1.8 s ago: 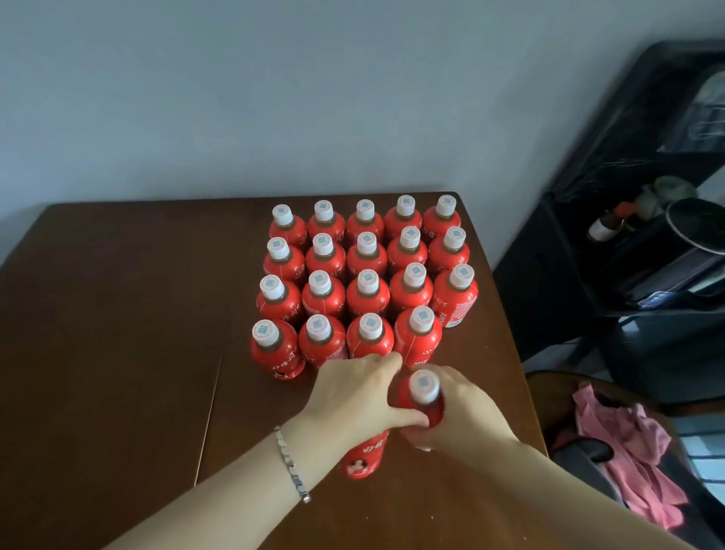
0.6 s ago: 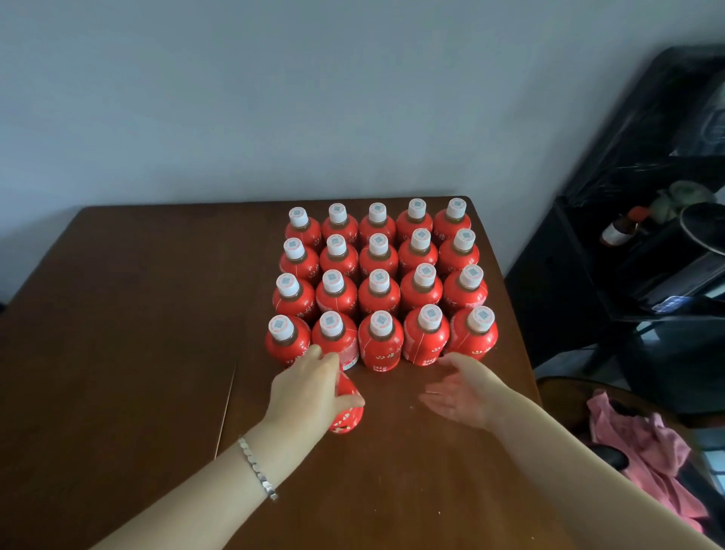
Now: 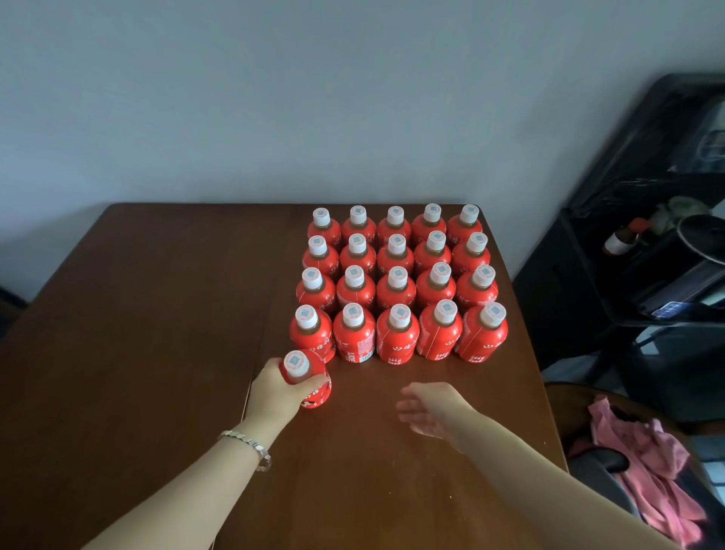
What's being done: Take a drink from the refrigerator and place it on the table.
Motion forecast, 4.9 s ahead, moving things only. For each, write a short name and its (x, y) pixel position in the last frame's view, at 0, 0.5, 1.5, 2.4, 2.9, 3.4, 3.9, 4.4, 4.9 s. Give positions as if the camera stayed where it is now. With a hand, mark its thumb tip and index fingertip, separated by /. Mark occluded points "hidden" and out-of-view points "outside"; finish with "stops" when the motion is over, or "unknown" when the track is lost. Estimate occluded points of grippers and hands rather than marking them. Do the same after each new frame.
left hand: (326, 378)/(293, 358) (328, 372)/(290, 352) outside unknown
right hand: (404, 392)/(400, 397) (403, 405)/(400, 406) outside unknown

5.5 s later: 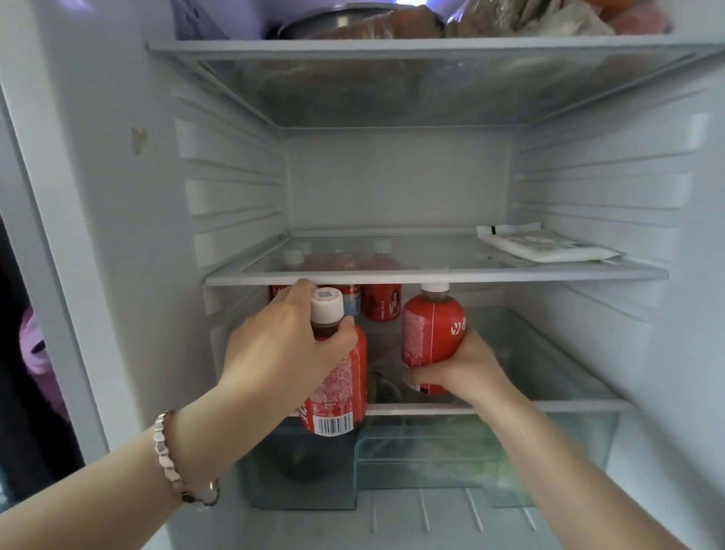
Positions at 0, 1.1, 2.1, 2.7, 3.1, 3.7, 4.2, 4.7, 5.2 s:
red juice bottle with white cap: (333, 372) (193, 512) (173, 534) (168, 537) (163, 543) hidden hidden hidden hidden
red juice bottle with white cap: (434, 338) (317, 420) (303, 439) (303, 439) (302, 449) outside hidden hidden hidden
red juice bottle with white cap: (288, 289) (288, 289) (367, 344) (373, 357) (373, 388) outside hidden hidden hidden
left hand: (359, 311)/(332, 296) (331, 380)/(305, 377) (324, 385)/(288, 388) (322, 387)/(295, 382) (326, 394)/(293, 391) outside unknown
right hand: (393, 379)/(426, 337) (300, 483)/(297, 383) (324, 373)/(367, 306) (347, 297)/(368, 297) (349, 336)/(375, 334) outside unknown

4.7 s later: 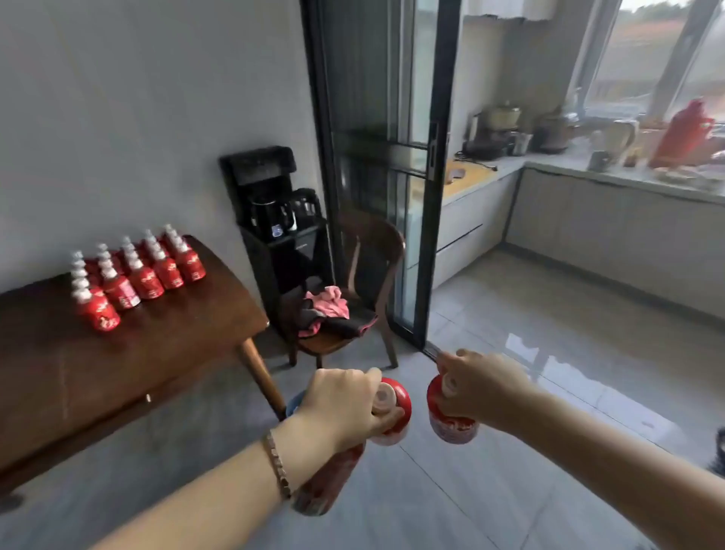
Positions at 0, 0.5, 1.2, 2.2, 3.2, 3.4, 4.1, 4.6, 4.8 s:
red juice bottle with white cap: (99, 311) (99, 311) (99, 311) (99, 311) (70, 312) (71, 317) (60, 312) (60, 312) hidden
red juice bottle with white cap: (327, 473) (127, 387) (24, 318) (81, 303) (123, 289) (124, 291) (120, 295) stops
red juice bottle with white cap: (389, 411) (163, 337) (55, 287) (112, 289) (146, 278) stops
red juice bottle with white cap: (452, 411) (218, 324) (106, 289) (81, 284) (89, 291) (93, 296) stops
left hand: (417, 405)/(388, 379) (179, 331)/(154, 336) (69, 285)/(51, 292) (112, 284)/(101, 288) (94, 304)/(44, 303) (101, 307)/(53, 315) (96, 305)/(81, 306) (149, 273)/(151, 279) (204, 277)/(204, 283)
right hand: (440, 382)/(444, 357) (204, 319)/(212, 306) (99, 287)/(114, 282) (114, 307)/(110, 295) (119, 299)/(159, 274) (123, 300)/(162, 275) (139, 300)/(151, 302) (167, 285)/(180, 286) (214, 291)/(230, 291)

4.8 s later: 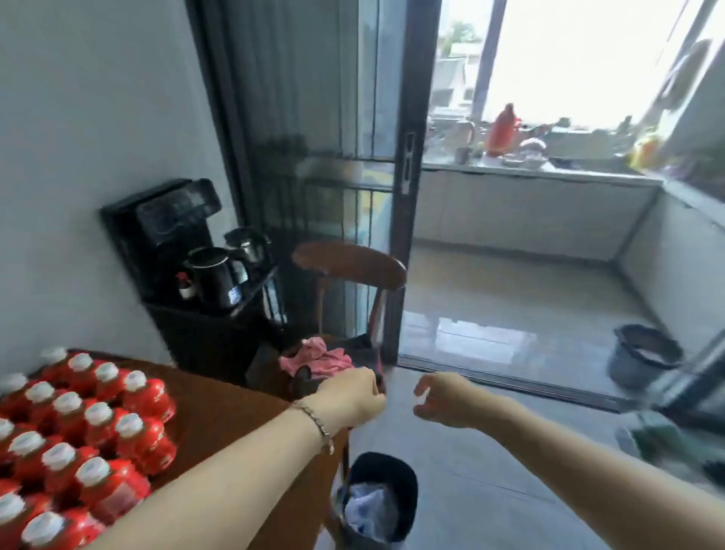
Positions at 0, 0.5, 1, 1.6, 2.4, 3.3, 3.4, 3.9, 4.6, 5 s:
left hand: (375, 394)/(365, 402) outside outside outside unknown
right hand: (406, 408)/(407, 396) outside outside unknown

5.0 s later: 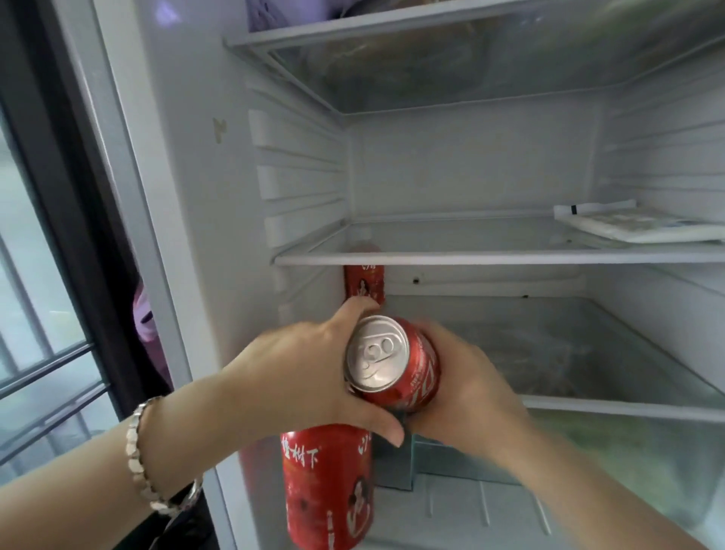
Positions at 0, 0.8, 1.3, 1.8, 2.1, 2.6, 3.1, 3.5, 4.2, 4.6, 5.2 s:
red juice bottle with white cap: (327, 471) (285, 476) (269, 470) (274, 485) (269, 491) (277, 524) hidden hidden hidden hidden hidden
red and blue cola can: (392, 365) (362, 390) (353, 389) (356, 395) (354, 400) (351, 406) outside hidden hidden hidden hidden
red juice bottle with white cap: (364, 276) (364, 276) (359, 285) (408, 334) (417, 350) (440, 386) hidden hidden hidden hidden hidden
left hand: (411, 436)/(388, 310) (393, 393)/(364, 353) (383, 395)/(353, 356) (384, 401)/(354, 357) (379, 405)/(349, 359) (376, 413)/(333, 365) outside unknown
right hand: (394, 416)/(392, 327) (357, 308)/(379, 298) (341, 317)/(377, 288) (365, 350)/(402, 296) (391, 280)/(397, 296) (382, 318)/(411, 320) outside unknown

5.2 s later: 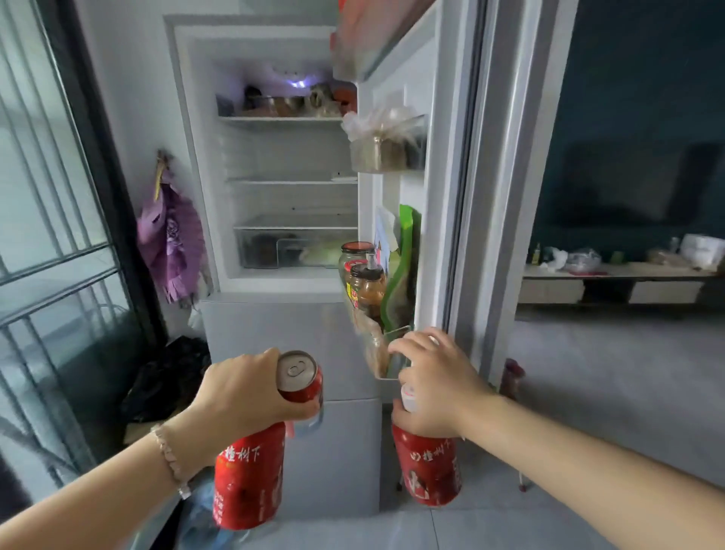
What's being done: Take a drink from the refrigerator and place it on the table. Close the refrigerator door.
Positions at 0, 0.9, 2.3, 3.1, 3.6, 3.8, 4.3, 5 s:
red juice bottle with white cap: (249, 465) (93, 453) (53, 336) outside hidden hidden hidden hidden
red and blue cola can: (299, 391) (138, 375) (82, 298) outside hidden hidden hidden hidden
red juice bottle with white cap: (426, 450) (228, 361) (185, 274) outside hidden hidden hidden hidden
grey refrigerator door: (436, 193) (295, 190) (234, 197) hidden hidden hidden hidden hidden
left hand: (325, 399)/(286, 366) (165, 377)/(120, 367) (98, 296)/(68, 289) outside unknown
right hand: (398, 402)/(409, 402) (182, 332)/(210, 321) (160, 249)/(175, 242) outside unknown

